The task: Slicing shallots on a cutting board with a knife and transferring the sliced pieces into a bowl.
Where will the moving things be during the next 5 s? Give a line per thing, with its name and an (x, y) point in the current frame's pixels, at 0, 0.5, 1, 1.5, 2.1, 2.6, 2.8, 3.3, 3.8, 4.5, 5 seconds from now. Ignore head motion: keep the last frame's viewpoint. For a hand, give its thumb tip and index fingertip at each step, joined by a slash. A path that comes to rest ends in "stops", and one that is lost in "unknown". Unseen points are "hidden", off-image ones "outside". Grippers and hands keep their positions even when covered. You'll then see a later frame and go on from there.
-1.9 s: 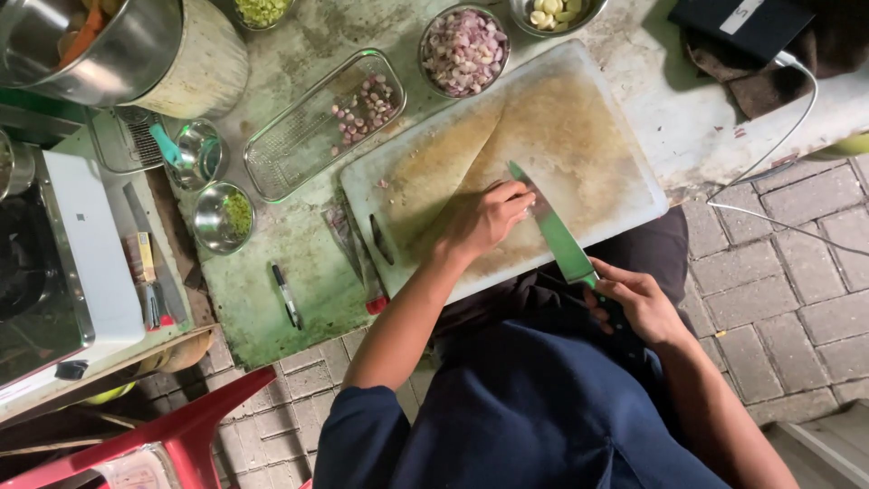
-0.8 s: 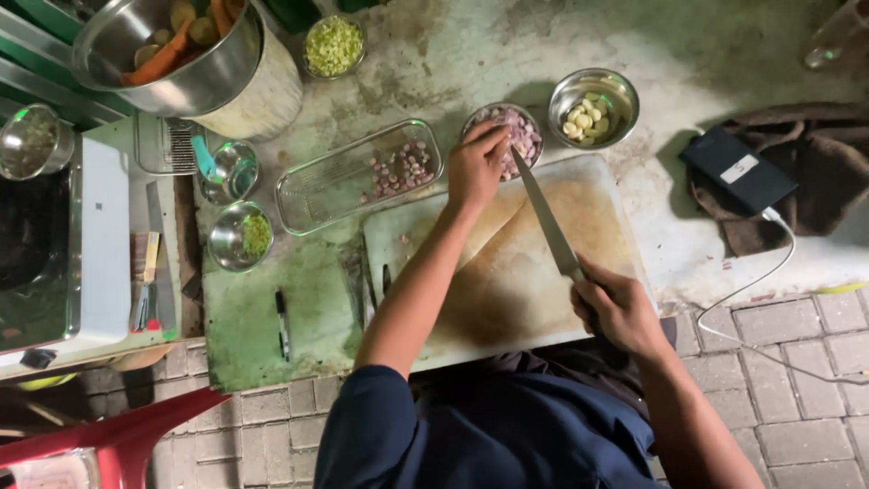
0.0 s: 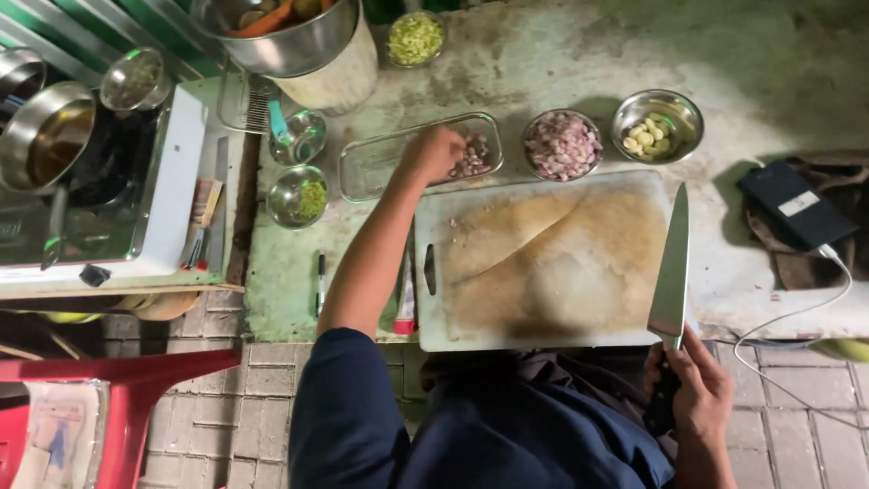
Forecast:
chef's knife with black handle: (668, 310) (636, 314) (643, 321) (645, 324) (627, 331) (611, 341) (608, 342) (616, 356) (599, 328) (609, 352) (617, 369)
left hand: (459, 145)/(461, 153) (476, 159)/(474, 168) (452, 153)/(461, 151) (470, 171)/(467, 163) (588, 298)/(591, 300) (573, 292)/(579, 291) (573, 292)/(578, 292) (580, 290)/(584, 290) stops
right hand: (672, 350)/(674, 316) (641, 361)/(647, 322) (648, 365)/(654, 328) (651, 367)/(657, 330) (643, 387)/(646, 342) (630, 399)/(625, 354) (624, 402)/(619, 354) (633, 415)/(629, 363) (614, 392)/(609, 341) (626, 412)/(619, 363) (635, 429)/(626, 378)

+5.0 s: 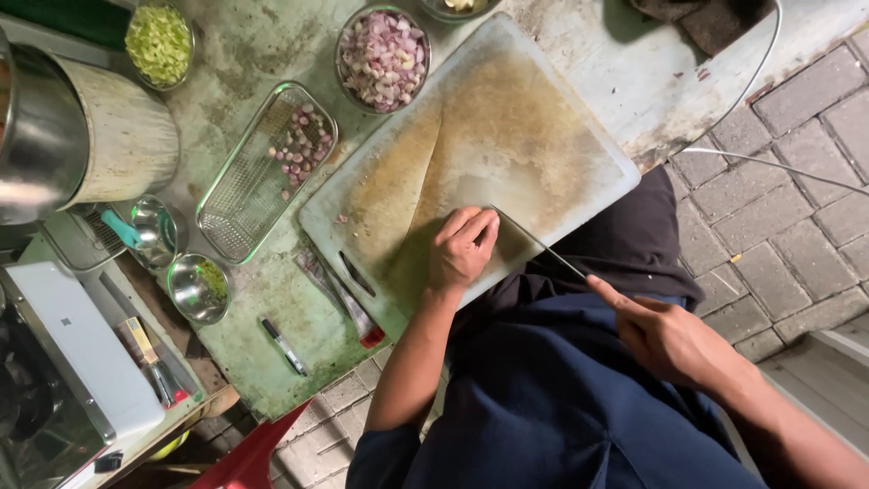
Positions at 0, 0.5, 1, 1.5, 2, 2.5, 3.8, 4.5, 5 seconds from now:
chef's knife with black handle: (576, 270) (548, 254) (571, 264) (553, 261) (535, 226) (618, 265) (538, 265) (477, 212) (448, 145)
small peeled shallot: (493, 209) (492, 214) (494, 214) (492, 213) (484, 213) (481, 205) (476, 223) (389, 162) (350, 71)
left hand: (491, 216)/(495, 218) (487, 214)/(491, 217) (487, 215)/(492, 218) (486, 215)/(491, 216) (482, 221)/(484, 226) (507, 255)/(500, 198) (485, 228)/(485, 212) (401, 166)/(399, 156) (369, 81)/(366, 69)
right hand: (620, 321)/(588, 275) (596, 304)/(564, 259) (622, 317)/(589, 271) (598, 312)/(569, 266) (576, 280)/(546, 241) (662, 314)/(626, 286) (572, 294)/(543, 267) (503, 248)/(479, 218) (467, 179)/(448, 149)

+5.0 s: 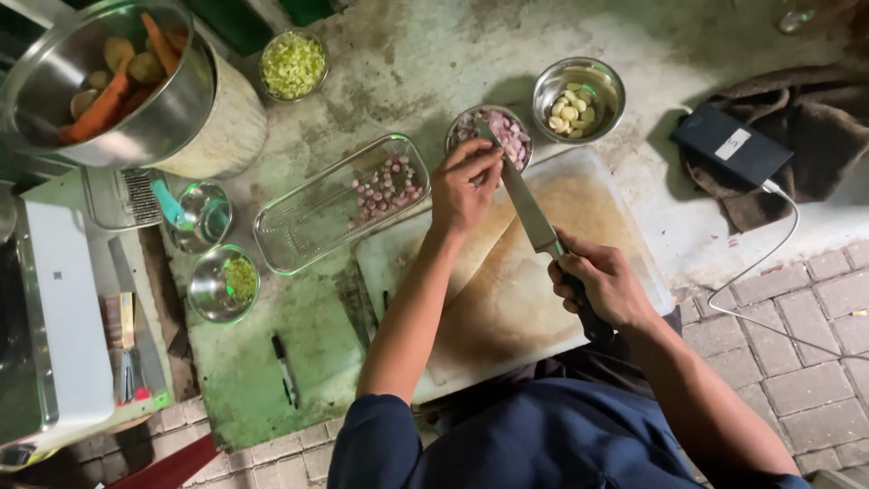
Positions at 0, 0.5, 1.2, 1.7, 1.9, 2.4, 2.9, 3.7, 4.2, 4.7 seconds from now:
chef's knife with black handle: (538, 228) (545, 216) (584, 234) (658, 300) (649, 297) (650, 299) (634, 252) (620, 243) stops
small peeled shallot: (496, 148) (480, 119) hidden hidden hidden hidden hidden hidden hidden hidden
left hand: (498, 160)/(503, 150) (483, 140)/(488, 134) (476, 123)/(485, 116) (368, 177)/(362, 164) (381, 190)/(370, 173) (361, 192)/(362, 197) (367, 210)/(370, 208) (365, 217)/(365, 210) (364, 221)/(363, 213) (360, 219)/(357, 214)
right hand: (564, 262)/(547, 232) (571, 248)/(554, 222) (612, 277)/(596, 243) (672, 351)/(655, 324) (668, 358)/(653, 324) (667, 355)/(657, 316) (654, 311)/(639, 282) outside unknown

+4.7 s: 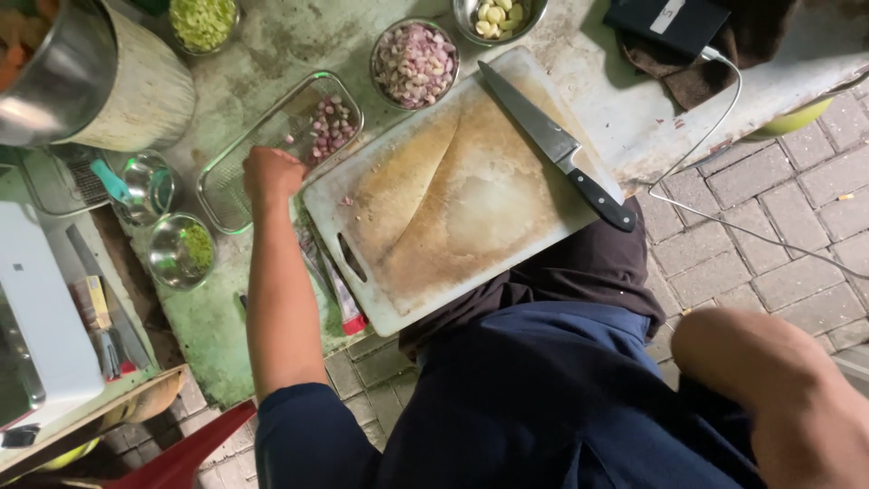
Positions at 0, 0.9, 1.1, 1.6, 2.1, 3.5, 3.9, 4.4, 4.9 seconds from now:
chef's knife with black handle: (555, 143) (555, 143) (555, 143) (555, 143) (555, 143) (555, 143) (555, 143) (562, 163) (563, 281)
small peeled shallot: hidden hidden hidden (497, 206) hidden hidden hidden (511, 200) (518, 194)
left hand: (302, 169)/(298, 165) (491, 202)/(494, 201) (495, 209)/(496, 209) (496, 213)/(496, 209) (503, 213)/(504, 210) (509, 198)/(508, 202) (508, 201)/(509, 202) (506, 207)/(514, 208) (513, 198)/(516, 196)
right hand: (685, 429)/(647, 454) (633, 178)/(636, 177) (628, 193)/(634, 192) (632, 205)/(642, 209) (660, 205)/(653, 204) (646, 197)/(636, 200) (609, 298)/(598, 288) (583, 221)/(577, 179) (594, 343)/(584, 296)

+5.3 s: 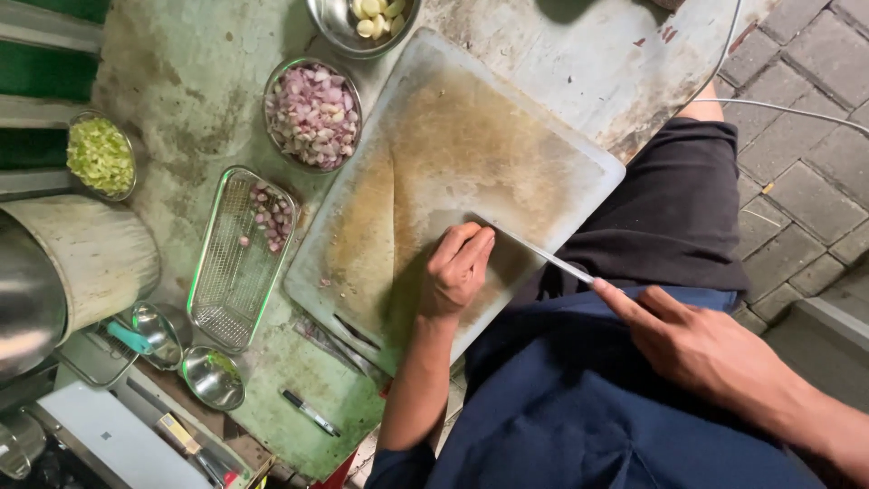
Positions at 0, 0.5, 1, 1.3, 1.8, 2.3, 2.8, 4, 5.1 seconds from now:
chef's knife with black handle: (573, 270) (592, 279) (569, 267) (528, 245) (560, 264) (521, 242) (559, 265) (543, 258) (531, 255)
right hand: (633, 339)/(598, 283) (653, 341)/(616, 289) (629, 326)/(590, 278) (593, 305)/(554, 257) (624, 325)/(585, 274) (585, 300)/(549, 253) (621, 318)/(582, 270) (597, 314)/(563, 265) (589, 309)/(551, 259)

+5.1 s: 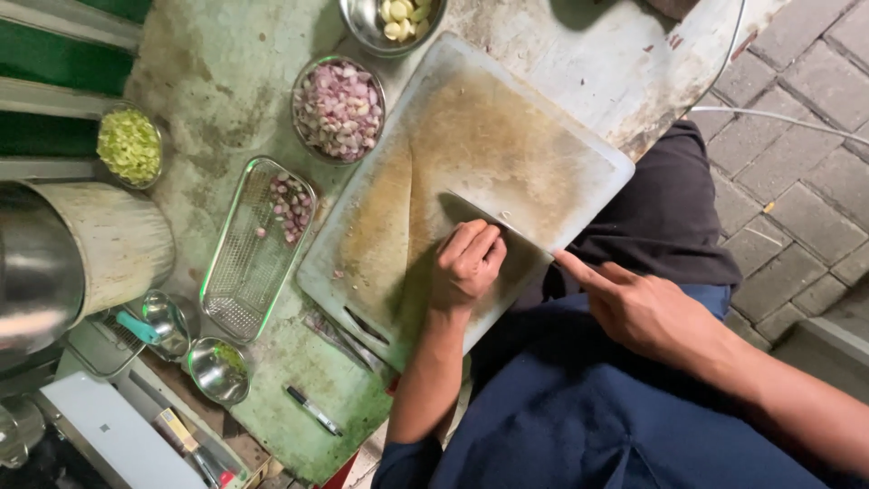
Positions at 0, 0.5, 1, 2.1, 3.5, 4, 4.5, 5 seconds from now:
chef's knife with black handle: (540, 249) (563, 260) (559, 258) (536, 248) (692, 244) (592, 257) (548, 261) (445, 208)
small peeled shallot: (501, 225) (502, 226) (502, 226) (501, 224) (495, 220) (506, 217) (477, 221) (323, 152)
left hand: (488, 230)/(495, 233) (493, 227)/(496, 235) (491, 228)/(497, 234) (491, 228)/(498, 232) (487, 235)/(477, 202) (506, 229)/(511, 206) (479, 230)/(489, 219) (341, 148)/(343, 134)
right hand: (598, 300)/(561, 251) (618, 316)/(583, 264) (611, 309)/(575, 257) (584, 297)/(550, 247) (736, 292)/(706, 256) (641, 282)/(607, 251) (594, 296)/(562, 264) (496, 235)/(463, 207)

